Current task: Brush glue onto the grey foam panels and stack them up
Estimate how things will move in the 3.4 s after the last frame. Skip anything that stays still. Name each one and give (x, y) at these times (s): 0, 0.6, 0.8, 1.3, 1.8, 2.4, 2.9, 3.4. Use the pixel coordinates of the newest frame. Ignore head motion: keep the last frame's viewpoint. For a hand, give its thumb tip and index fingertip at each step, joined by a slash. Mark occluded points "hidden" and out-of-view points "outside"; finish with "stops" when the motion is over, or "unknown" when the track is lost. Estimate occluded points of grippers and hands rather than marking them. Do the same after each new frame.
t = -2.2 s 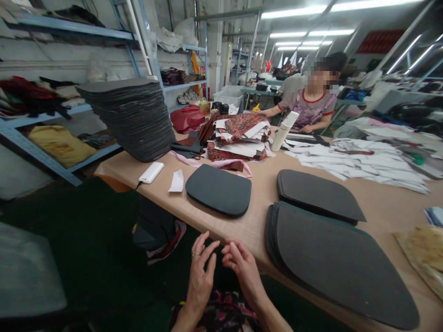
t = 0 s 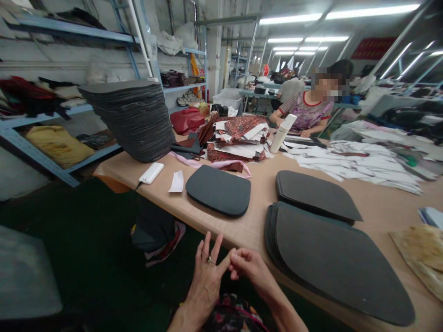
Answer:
left hand: (216, 266)/(234, 250) (220, 275)/(237, 262) (223, 282)/(245, 267) (228, 284)/(246, 265) (221, 262)/(239, 242) (235, 276)/(235, 239) (232, 277)/(230, 238) (234, 250)/(227, 233)
right hand: (231, 253)/(231, 263) (238, 243)/(240, 252) (224, 248)/(230, 250) (224, 245)/(230, 253) (236, 239)/(236, 253) (232, 251)/(228, 253) (226, 253)/(230, 267) (264, 231)/(244, 220)

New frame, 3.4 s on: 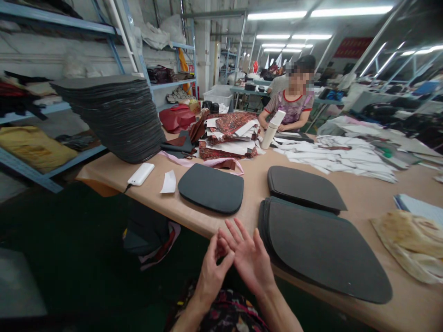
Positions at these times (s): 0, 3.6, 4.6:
left hand: (228, 249)/(220, 232) (258, 253)/(249, 219) (223, 218)/(215, 201)
right hand: (257, 228)/(237, 218) (292, 224)/(268, 192) (247, 213)/(234, 206)

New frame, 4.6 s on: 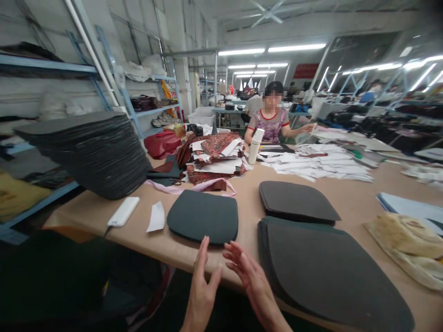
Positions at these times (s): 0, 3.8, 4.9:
batch of grey foam panels: (331, 275) (329, 264) (322, 266)
left hand: (220, 265)/(209, 241) (278, 239)/(266, 235) unknown
right hand: (246, 255)/(231, 244) (381, 273)/(358, 276) (374, 274)/(369, 269)

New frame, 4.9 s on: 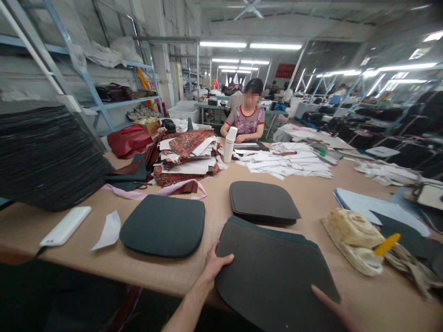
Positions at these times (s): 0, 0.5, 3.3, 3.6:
batch of grey foam panels: (276, 275) (268, 261) (175, 226) (175, 226)
batch of grey foam panels: hidden hidden (277, 277) (282, 255)
right hand: (317, 283)/(317, 272) (297, 258)/(303, 233) (311, 266)/(302, 262) (325, 266)/(326, 255)

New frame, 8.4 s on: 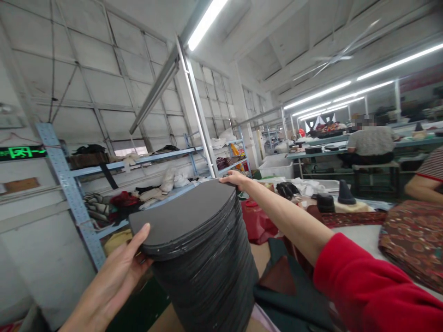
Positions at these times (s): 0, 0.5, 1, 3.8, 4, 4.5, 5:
left hand: (153, 231)/(155, 224) (154, 239)/(156, 232) (130, 245)/(113, 234) unknown
right hand: (218, 182)/(225, 174) (217, 183)/(218, 184) (225, 181)/(227, 184) unknown

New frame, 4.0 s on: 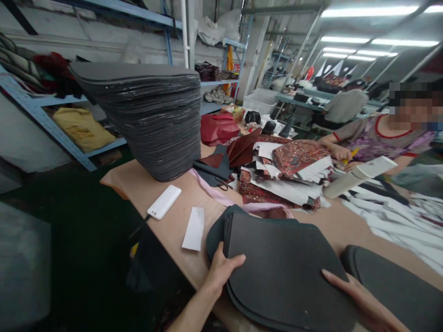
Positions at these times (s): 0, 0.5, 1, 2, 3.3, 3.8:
batch of grey foam panels: (285, 271) (294, 242) (284, 254) (287, 259) (289, 260) (295, 261)
left hand: (244, 257)/(234, 242) (237, 236)/(226, 209) (229, 242)/(219, 201) (229, 243)/(218, 204) (233, 242)/(222, 206) (230, 246)/(222, 211)
right hand: (321, 271)/(311, 267) (331, 278)/(332, 263) (324, 288)/(334, 254) (326, 294)/(350, 263) (325, 287)/(352, 263) unknown

